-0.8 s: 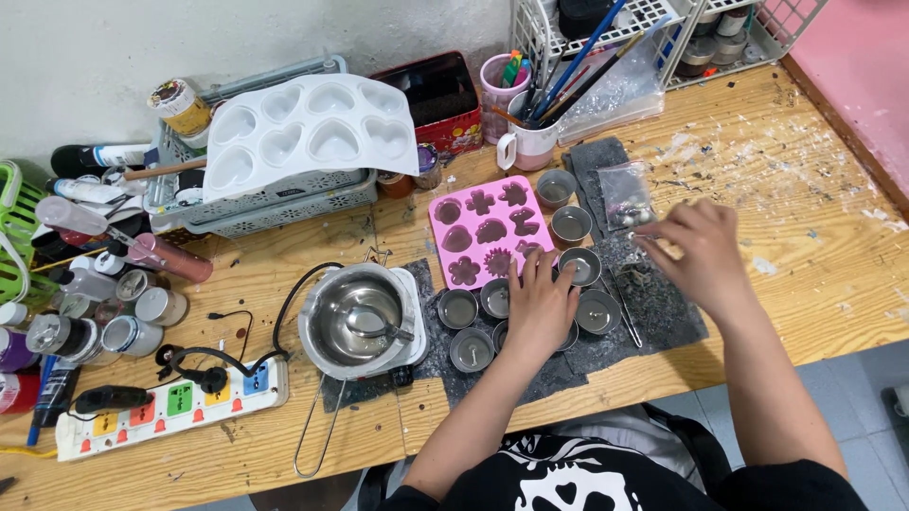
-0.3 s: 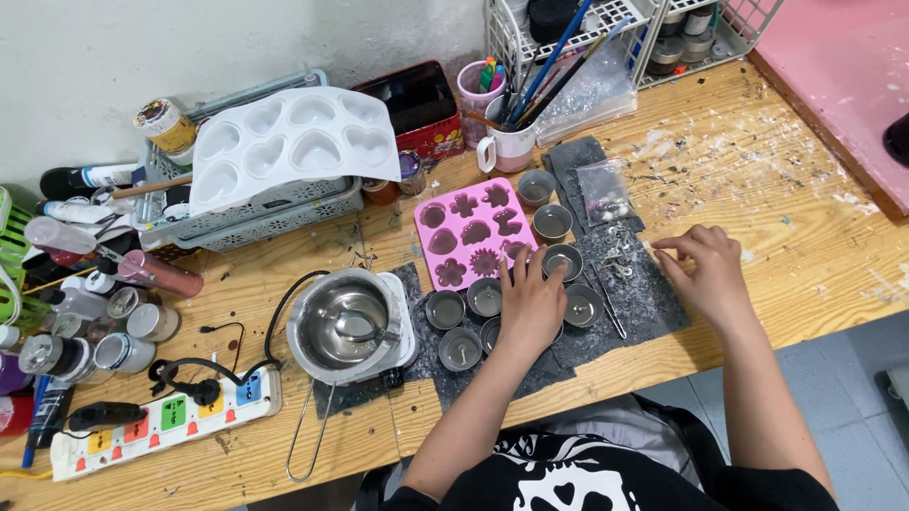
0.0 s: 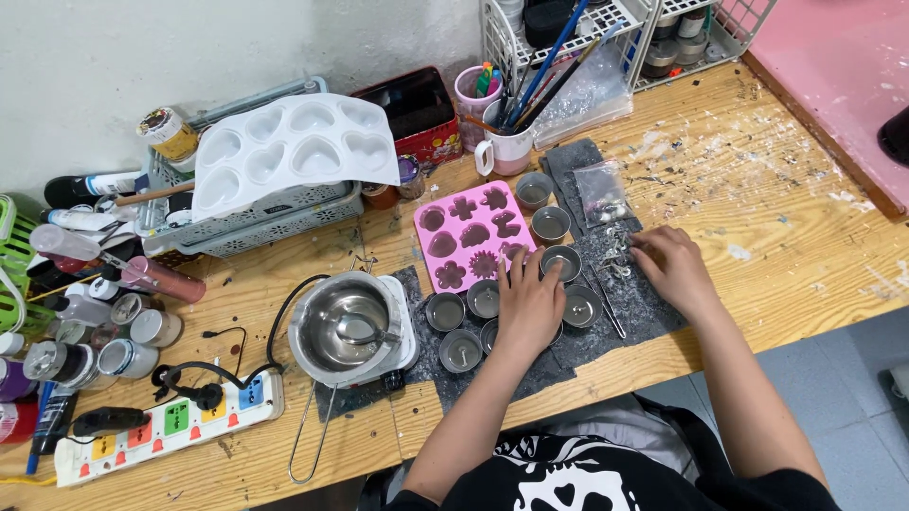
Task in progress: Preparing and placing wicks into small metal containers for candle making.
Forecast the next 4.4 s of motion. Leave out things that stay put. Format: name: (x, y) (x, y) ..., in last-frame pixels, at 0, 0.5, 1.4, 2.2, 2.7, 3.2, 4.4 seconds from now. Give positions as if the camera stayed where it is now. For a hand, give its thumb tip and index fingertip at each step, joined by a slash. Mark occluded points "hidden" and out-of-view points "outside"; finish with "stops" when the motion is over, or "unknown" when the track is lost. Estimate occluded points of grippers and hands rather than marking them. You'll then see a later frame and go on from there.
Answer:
small candle wick with metal tab: hidden hidden (633, 253) (551, 323) (572, 298) (549, 281) (570, 266)
left hand: (560, 288)/(556, 262) (555, 289)/(547, 263) (568, 294)/(568, 269) (551, 335)/(549, 316) (561, 311)/(563, 291) (541, 292)/(542, 276) (501, 278)/(505, 261)
right hand: (633, 254)/(632, 241) (634, 247)/(634, 239) (643, 255)/(644, 251) (574, 327)/(568, 316) (590, 304)/(591, 290) (566, 285)/(564, 269) (585, 273)/(587, 259)

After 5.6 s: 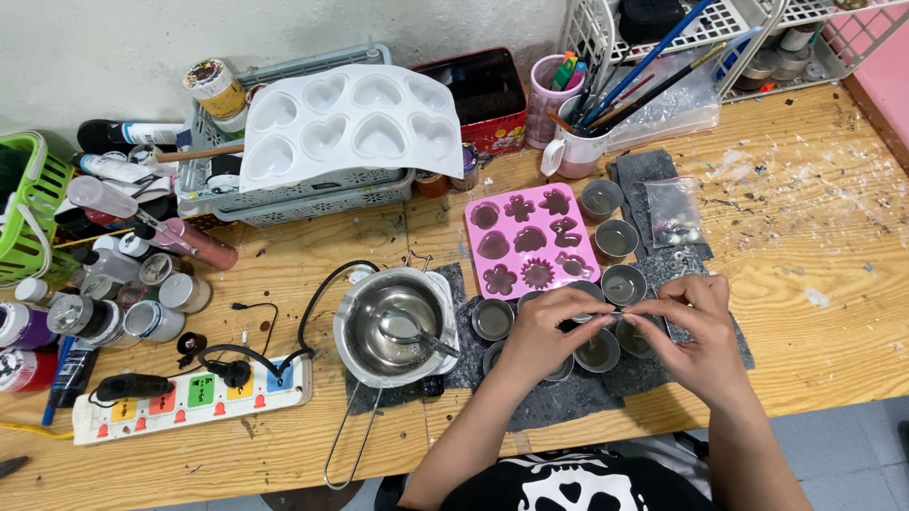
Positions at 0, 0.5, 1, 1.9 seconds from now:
small candle wick with metal tab: (616, 312) (574, 258) (499, 244) hidden
left hand: (607, 324)/(610, 308) (579, 309)/(566, 292) (581, 315)/(556, 290) (587, 316)/(558, 291)
right hand: (630, 325)/(634, 307) (591, 265)/(591, 250) (513, 248)/(504, 239) (510, 244)/(504, 235)

